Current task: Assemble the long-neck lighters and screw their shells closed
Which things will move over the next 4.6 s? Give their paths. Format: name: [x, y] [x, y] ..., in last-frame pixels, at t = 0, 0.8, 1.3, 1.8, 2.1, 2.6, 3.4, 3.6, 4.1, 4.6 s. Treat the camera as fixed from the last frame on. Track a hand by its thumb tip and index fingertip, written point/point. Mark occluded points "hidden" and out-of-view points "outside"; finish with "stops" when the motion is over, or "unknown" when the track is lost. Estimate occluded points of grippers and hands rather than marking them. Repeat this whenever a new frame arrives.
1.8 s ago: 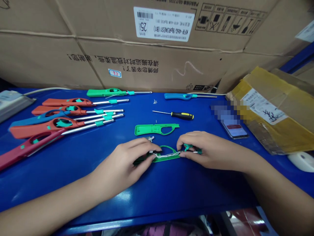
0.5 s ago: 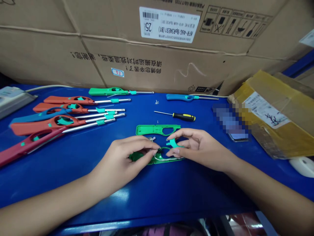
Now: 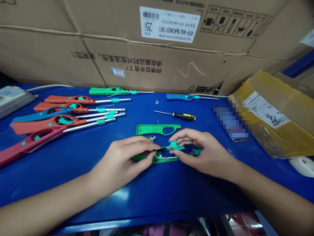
teal plastic trigger: [175, 146] [165, 153] [165, 152] [164, 151] [163, 154] [163, 154] [160, 155] [162, 153] [164, 152] [166, 151]
right hand: [174, 152]/[170, 142] [167, 158]/[160, 150] [166, 159]/[160, 148] [166, 157]/[163, 150] [164, 157]/[161, 154] [164, 158]/[161, 152] [165, 156]/[160, 153] [168, 154]/[162, 149] [167, 155]/[162, 152] [170, 153]/[167, 152]

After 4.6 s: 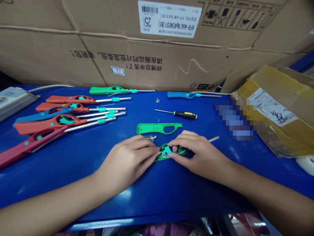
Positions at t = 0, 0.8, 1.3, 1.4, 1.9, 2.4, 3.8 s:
teal plastic trigger: [167, 151] [164, 152] [165, 151] [165, 151] [167, 153] [167, 156] [169, 158]
left hand: [158, 156]/[161, 154] [147, 166]/[159, 153] [150, 164]/[159, 154] [149, 164]/[159, 153] [153, 163]/[163, 154] [154, 164]/[167, 150] [161, 164]/[164, 157]
right hand: [172, 153]/[168, 151] [168, 153]/[165, 151] [168, 154]/[166, 151] [169, 152]/[166, 150] [174, 156]/[174, 159] [174, 160]/[170, 145] [173, 161]/[165, 152]

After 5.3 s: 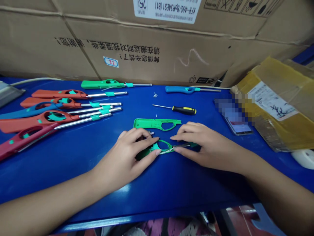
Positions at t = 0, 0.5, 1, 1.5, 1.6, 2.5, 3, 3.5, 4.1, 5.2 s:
open green lighter body with metal neck: [163, 148] [162, 149] [162, 149] [163, 149] [163, 150] [162, 151] [163, 152] [162, 154] stops
teal plastic trigger: [156, 147] [157, 149] [161, 149] [162, 151] stops
left hand: [156, 151]/[161, 140] [159, 154]/[163, 140] [157, 154]/[164, 144] [155, 158]/[162, 158] [156, 159]/[162, 158] [157, 160]/[160, 160] [158, 159]/[162, 159] [157, 157]/[163, 159] [158, 156]/[163, 158] [152, 161]/[160, 151]
right hand: [177, 149]/[171, 142] [174, 145]/[177, 149] [173, 153]/[173, 154] [174, 152]/[174, 154] [174, 152]/[174, 154] [172, 154]/[171, 154] [174, 156]/[172, 157] [174, 154]/[171, 159] [177, 152]/[169, 154] [168, 154]/[162, 151]

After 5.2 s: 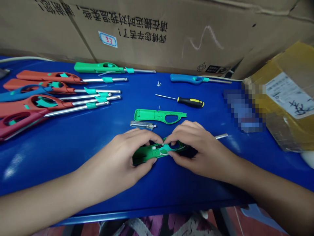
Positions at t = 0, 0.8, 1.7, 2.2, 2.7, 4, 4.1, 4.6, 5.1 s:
open green lighter body with metal neck: [164, 151] [163, 151] [172, 145] [172, 143] [167, 144] [162, 143] stops
teal plastic trigger: [166, 148] [172, 148] [171, 145] [172, 142] [172, 141] hidden hidden hidden hidden
clear lighter gas tank: [143, 125] [143, 125] [143, 125] [143, 125] hidden [150, 152] [151, 150] stops
left hand: [153, 157]/[163, 146] [159, 155]/[166, 146] [155, 154]/[169, 149] [151, 154]/[169, 150] [155, 145]/[162, 135] [152, 157]/[152, 153] [152, 155]/[152, 152] [152, 154]/[154, 152] [153, 155]/[155, 153]
right hand: [171, 150]/[165, 147] [174, 149]/[166, 152] [183, 145]/[174, 138] [187, 142]/[178, 138] [180, 145]/[172, 142] [171, 147]/[166, 147] [171, 146]/[167, 146] [170, 147]/[166, 146] [178, 148]/[166, 145]

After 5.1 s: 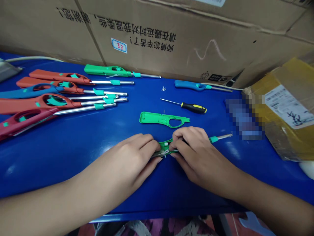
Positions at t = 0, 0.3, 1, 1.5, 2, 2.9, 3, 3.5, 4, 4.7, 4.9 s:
open green lighter body with metal neck: [168, 146] [168, 146] [171, 143] stops
left hand: [159, 157]/[160, 155] [160, 159]/[162, 156] [163, 157]/[164, 153] [163, 154]/[166, 150] [165, 155]/[167, 151] [165, 154]/[173, 149] [165, 154]/[173, 149] [166, 155]/[172, 150] [166, 155]/[171, 151] stops
right hand: [182, 152]/[171, 148] [177, 151]/[174, 152] [179, 150]/[178, 154] [180, 150]/[178, 152] [179, 150]/[178, 153] stops

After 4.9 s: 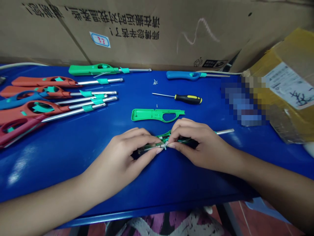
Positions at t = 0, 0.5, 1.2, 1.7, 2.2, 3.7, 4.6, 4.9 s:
clear lighter gas tank: [150, 147] [150, 146] [150, 146] [151, 145] [152, 145] [149, 137] [152, 145] [154, 148]
left hand: [160, 150]/[165, 146] [160, 149]/[165, 145] [159, 151]/[165, 146] [159, 149]/[164, 142] [160, 150]/[166, 143] [154, 140]/[162, 135] [157, 150]/[162, 142] [156, 154]/[161, 146]
right hand: [171, 143]/[170, 148] [172, 143]/[170, 148] [171, 143]/[170, 146] [172, 143]/[170, 146] [171, 143]/[170, 149] [171, 140]/[165, 135] [173, 141]/[170, 141] [173, 143]/[172, 142]

